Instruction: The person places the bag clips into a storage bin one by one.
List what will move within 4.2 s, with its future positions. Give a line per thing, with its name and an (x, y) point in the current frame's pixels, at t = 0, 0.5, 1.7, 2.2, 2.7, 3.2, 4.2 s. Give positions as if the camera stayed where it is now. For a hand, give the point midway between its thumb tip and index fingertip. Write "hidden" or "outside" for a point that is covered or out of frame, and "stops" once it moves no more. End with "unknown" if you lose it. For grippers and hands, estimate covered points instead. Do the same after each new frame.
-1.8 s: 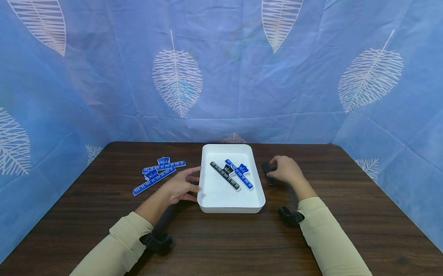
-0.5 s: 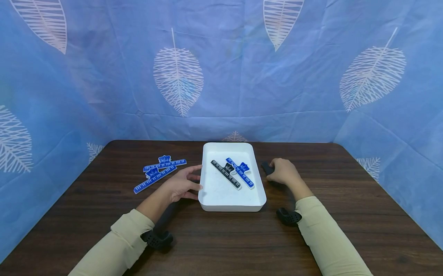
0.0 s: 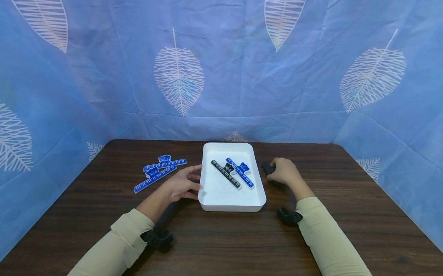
plain black bag clip: (269, 170) (270, 169) (267, 163) (262, 159) (254, 155) (246, 154) (240, 155)
right hand: (274, 171) (275, 169) (271, 163) (266, 159) (258, 156) (250, 154) (244, 155)

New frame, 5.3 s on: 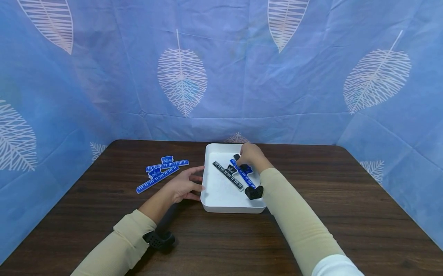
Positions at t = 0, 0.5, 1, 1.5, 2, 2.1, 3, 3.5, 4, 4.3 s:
left hand: (210, 177) (210, 177) (210, 177) (210, 178) (210, 178) (210, 178) (210, 178) (210, 179) (208, 183) (206, 186)
right hand: (244, 161) (246, 159) (246, 158) (247, 160) (250, 161) (251, 162) (267, 171) (271, 175) (273, 179) (272, 181)

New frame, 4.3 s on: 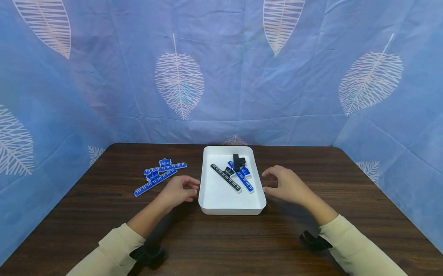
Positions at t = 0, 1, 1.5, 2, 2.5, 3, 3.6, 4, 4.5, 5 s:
left hand: (203, 188) (193, 193) (185, 193) (172, 190) (162, 185) (159, 182) (161, 179) (163, 177) (164, 178) (168, 177)

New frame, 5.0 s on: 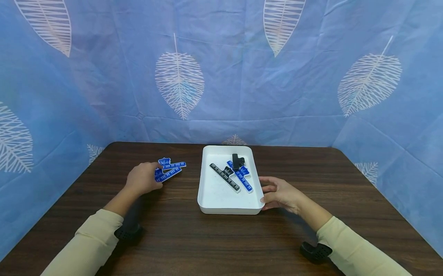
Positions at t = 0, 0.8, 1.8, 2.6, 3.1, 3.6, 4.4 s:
blue piano-pattern bag clip: (161, 179) (173, 177) (189, 175) (205, 173) (211, 171) (215, 168) (221, 164)
left hand: (167, 176) (179, 174) (196, 172) (212, 171) (218, 168) (222, 165) (226, 162)

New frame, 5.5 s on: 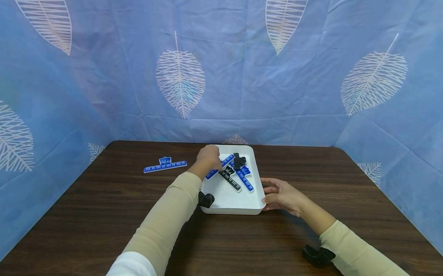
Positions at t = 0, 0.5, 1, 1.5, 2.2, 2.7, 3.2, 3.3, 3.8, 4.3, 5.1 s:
left hand: (225, 163) (224, 162) (223, 160) (220, 160) (213, 164) (202, 164) (191, 162) (190, 162) (183, 162) (179, 164) (177, 165)

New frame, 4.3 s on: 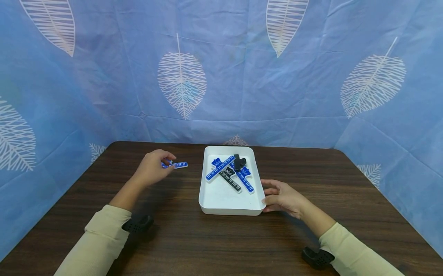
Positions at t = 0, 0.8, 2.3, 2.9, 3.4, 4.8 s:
blue piano-pattern bag clip: (166, 166) (166, 166) (167, 165) (169, 166) (172, 168) (177, 165)

